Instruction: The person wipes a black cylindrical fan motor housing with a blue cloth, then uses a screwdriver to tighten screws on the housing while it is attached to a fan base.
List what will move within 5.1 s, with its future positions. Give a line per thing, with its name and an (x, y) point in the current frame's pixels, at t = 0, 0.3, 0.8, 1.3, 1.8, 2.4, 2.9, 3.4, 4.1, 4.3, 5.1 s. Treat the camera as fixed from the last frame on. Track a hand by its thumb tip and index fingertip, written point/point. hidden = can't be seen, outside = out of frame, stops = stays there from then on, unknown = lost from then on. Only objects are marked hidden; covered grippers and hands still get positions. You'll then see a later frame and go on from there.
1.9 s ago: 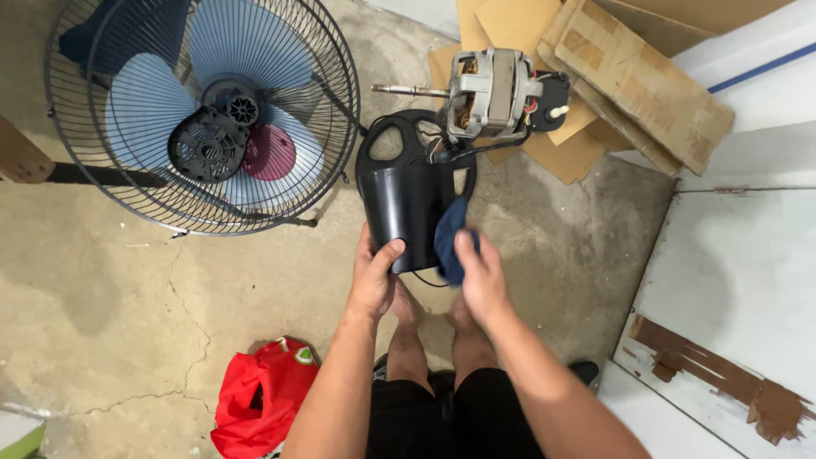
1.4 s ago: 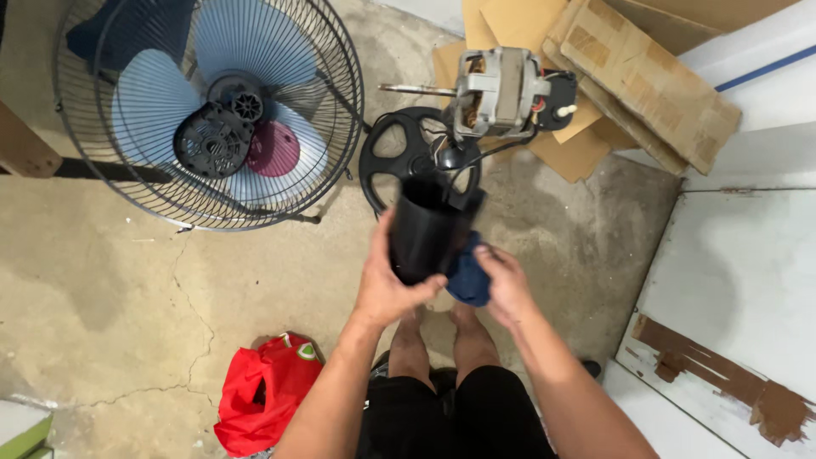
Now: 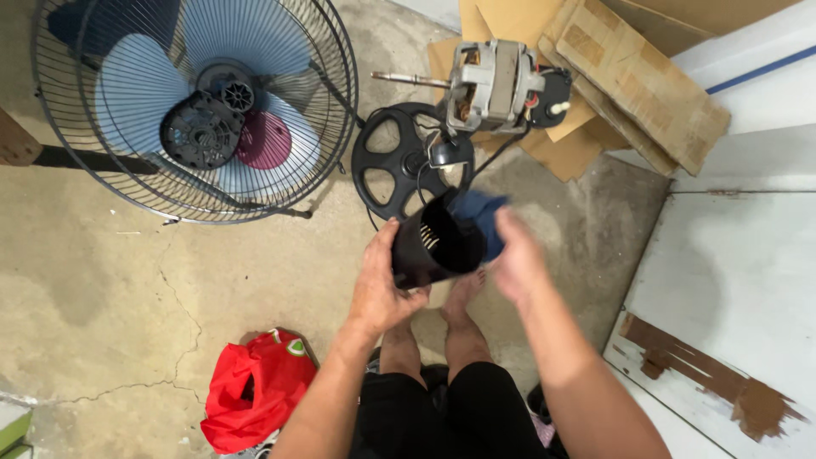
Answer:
black cylindrical motor housing: (436, 242) (437, 251) (436, 248) (436, 259) (427, 240) (451, 237) (485, 235) (432, 198) (435, 208) (426, 221) (409, 207)
blue cloth: (482, 219) hidden hidden hidden (465, 282) (469, 299) (402, 305) (372, 267) (404, 243) (403, 258) (408, 277)
left hand: (426, 283)/(393, 218) (444, 289)/(397, 226) (442, 290)/(390, 229) (443, 295)/(402, 235) (449, 290)/(407, 235) (457, 295)/(393, 236) (386, 303)/(400, 292) (385, 279)/(365, 258) (423, 238)/(384, 214) (409, 240)/(368, 223) (450, 237)/(436, 219)
right hand: (510, 210)/(489, 202) (475, 226)/(442, 227) (461, 238)/(433, 235) (465, 245)/(435, 246) (481, 246)/(454, 244) (493, 263)/(453, 263) (503, 227)/(474, 233) (457, 233)/(432, 234) (463, 221)/(438, 229) (453, 230)/(444, 214) (440, 184)/(421, 202)

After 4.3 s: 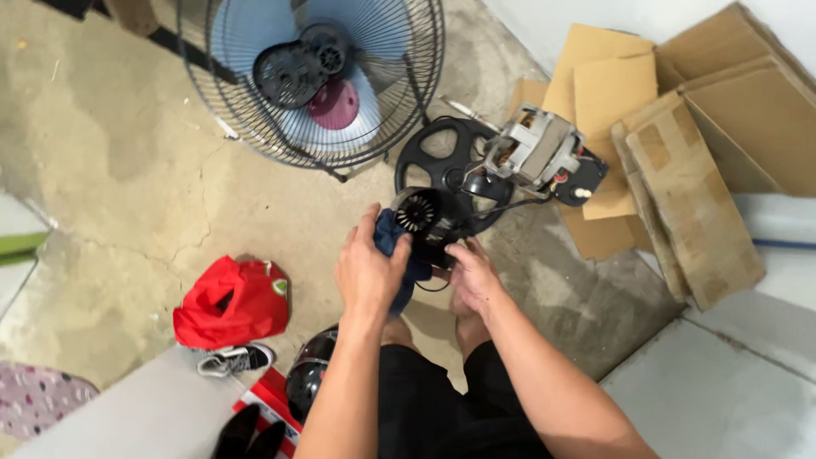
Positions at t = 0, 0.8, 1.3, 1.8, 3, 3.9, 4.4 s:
black cylindrical motor housing: (430, 226) (420, 206) (417, 211) (419, 212) (419, 203) (425, 197) (414, 186)
blue cloth: (393, 249) (389, 268) hidden hidden (423, 273) (470, 235) (463, 261)
left hand: (406, 236)/(376, 204) (443, 250)/(439, 228) (443, 261)/(436, 253) (439, 254)/(439, 248) (441, 248)/(441, 230) (470, 228)/(453, 206) (453, 211)/(447, 202)
right hand: (450, 245)/(448, 227) (458, 199)/(433, 207) (454, 200)/(439, 205) (454, 200)/(438, 205) (460, 196)/(441, 200) (471, 210)/(436, 206) (469, 205)/(444, 197)

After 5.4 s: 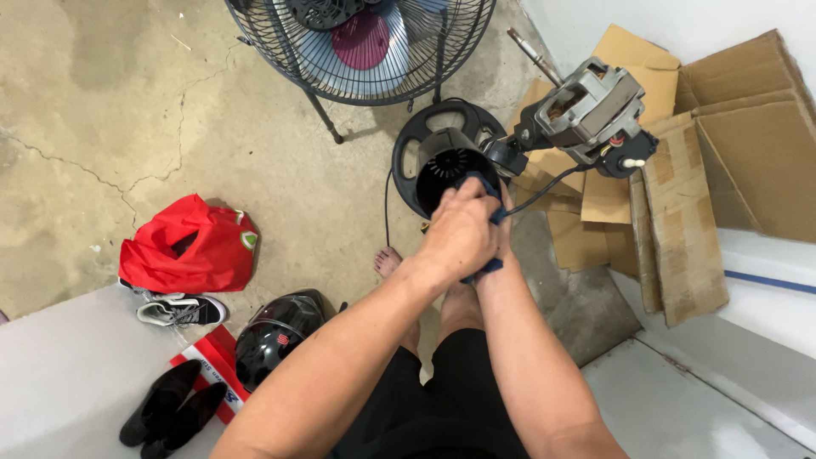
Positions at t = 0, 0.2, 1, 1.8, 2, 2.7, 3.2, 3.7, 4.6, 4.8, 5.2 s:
black cylindrical motor housing: (453, 166) (451, 161) (458, 184) (451, 166) (444, 166) (446, 195) (501, 182) stops
blue cloth: (490, 223) (457, 259) (395, 258) (399, 215) (449, 244) (401, 279) (463, 234) (654, 214) (443, 264) (375, 287) (280, 231)
left hand: (489, 227)/(497, 212) (472, 208)/(476, 199) (398, 234)/(399, 217) (459, 223)/(457, 220) (468, 194)/(465, 195) (406, 254)/(418, 244) (449, 198)/(459, 186) (506, 195)/(511, 181) (477, 284)/(456, 249) (366, 292)/(376, 270) (244, 253)/(269, 239)
right hand: (497, 178)/(475, 180) (493, 176)/(471, 171) (491, 181)/(450, 170) (497, 177)/(468, 174) (494, 175)/(475, 171) (503, 180)/(474, 178) (502, 252)/(526, 204) (673, 228)/(714, 187) (578, 318)/(526, 249) (519, 326)/(485, 261) (293, 289)/(265, 223)

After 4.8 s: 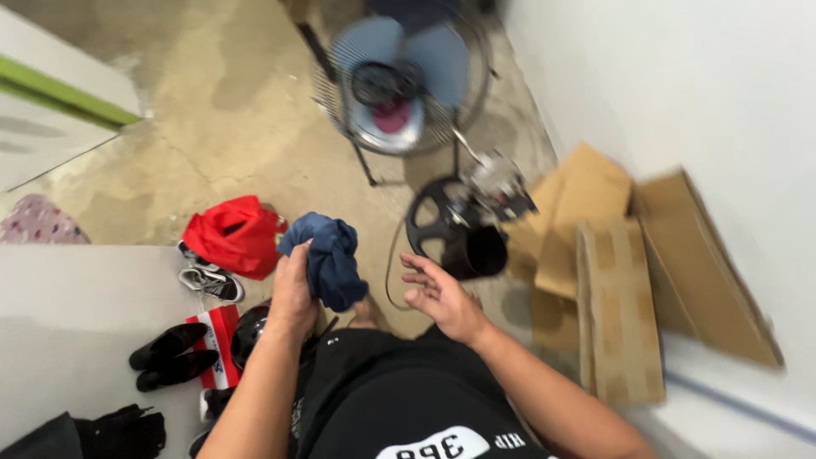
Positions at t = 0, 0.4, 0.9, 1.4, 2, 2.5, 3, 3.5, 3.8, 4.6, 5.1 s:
black cylindrical motor housing: (476, 254) (476, 254) (476, 254) (476, 254) (476, 254) (476, 254) (476, 254) (481, 293) (503, 299) (519, 271) (505, 250)
blue cloth: (325, 259) (262, 197) outside outside outside stops
fan stand with motor and round base: (465, 208) (465, 208) (465, 208) (465, 208) (465, 208) (465, 208) (465, 208) (465, 208) (465, 208) (475, 230) (464, 245)
left hand: (313, 240)/(326, 233) (248, 191)/(268, 196) (144, 94)/(166, 92) (100, 23)/(120, 31) (219, 27)/(238, 36) (336, 190)/(350, 195) (399, 254)/(400, 254) (418, 272)/(417, 274) (446, 259)/(444, 268) (478, 208)/(484, 176) (491, 225)/(495, 205)
right hand: (404, 294)/(403, 254) (267, 218)/(269, 174) outside outside (307, 104)/(318, 98) (430, 306)/(438, 308) (489, 312)/(462, 308) (507, 317)/(489, 298) (532, 323)/(506, 299) (562, 286)/(551, 278) (545, 262)/(553, 264)

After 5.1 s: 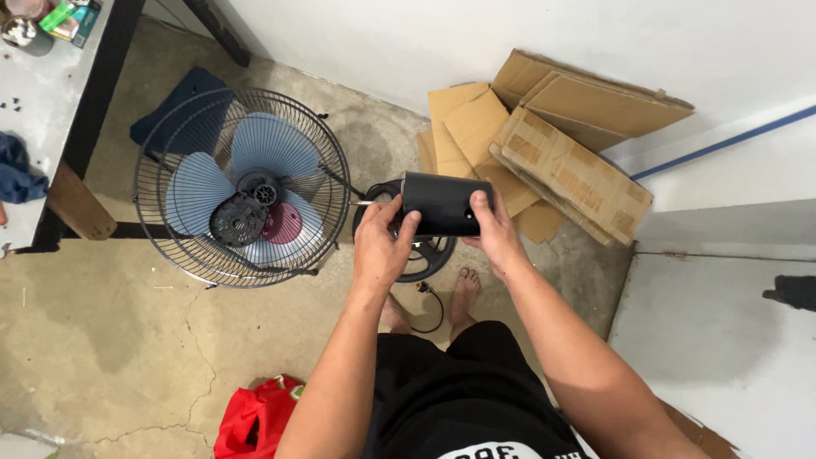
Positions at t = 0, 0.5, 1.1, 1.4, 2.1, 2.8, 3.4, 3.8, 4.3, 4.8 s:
black cylindrical motor housing: (446, 204) (446, 203) (460, 192) (459, 189) (429, 203) (388, 180) hidden hidden hidden hidden
fan stand with motor and round base: (414, 245) (414, 242) (382, 221) (376, 220) (404, 240) (417, 223) (386, 202) (359, 214) (351, 229) (347, 243)
folded tan cardboard piece: (427, 150) (427, 150) (427, 150) (427, 150) (427, 150) (427, 150) (427, 150) (427, 150) (427, 150) (457, 184)
left hand: (415, 215)/(400, 196) (411, 211)/(399, 193) (389, 221)/(391, 207) (403, 211)/(398, 197) (409, 221)/(376, 205) (459, 283)/(447, 283) (400, 202)/(377, 201) (374, 211)/(365, 215) (365, 222)/(361, 224) (357, 238)/(354, 239)
right hand: (480, 192)/(487, 180) (486, 191)/(484, 180) (480, 183)/(468, 184) (479, 185)/(465, 185) (512, 181)/(498, 181) (495, 262)/(491, 263) (408, 235)/(411, 222) (394, 251)/(388, 240) (409, 229)/(408, 224) (448, 208)/(442, 180)

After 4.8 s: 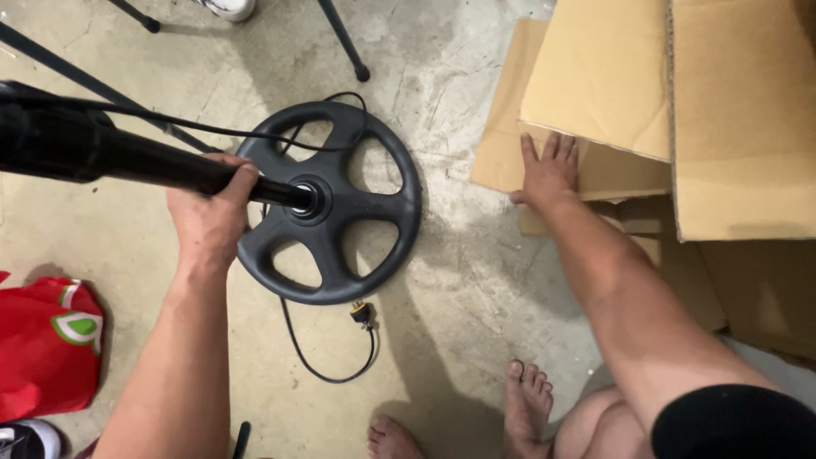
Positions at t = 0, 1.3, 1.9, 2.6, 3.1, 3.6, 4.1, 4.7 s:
fan stand with motor and round base: (204, 172) (230, 143) (400, 100) (386, 173) (319, 189) (251, 199) (200, 221) (206, 251)
black power plug with cord: (362, 314) (362, 314) (362, 314) (362, 314) (205, 276) (326, 315) (310, 396) (310, 396)
folded tan cardboard piece: (555, 153) (601, 105) (584, 150) stops
left hand: (250, 172)/(243, 170) (283, 144)/(274, 144) (430, 100)/(403, 91) (448, 310)/(409, 313) (242, 291)/(233, 288) (307, 313)/(301, 307) (285, 225)/(203, 203) (217, 234)/(214, 228)
right hand: (510, 195)/(525, 136) (592, 209)/(594, 171) (356, 90)/outside (357, 112)/(347, 49) (290, 137)/(292, 80) (119, 144)/(126, 71) (181, 319)/(127, 166) (433, 154)/(425, 146)

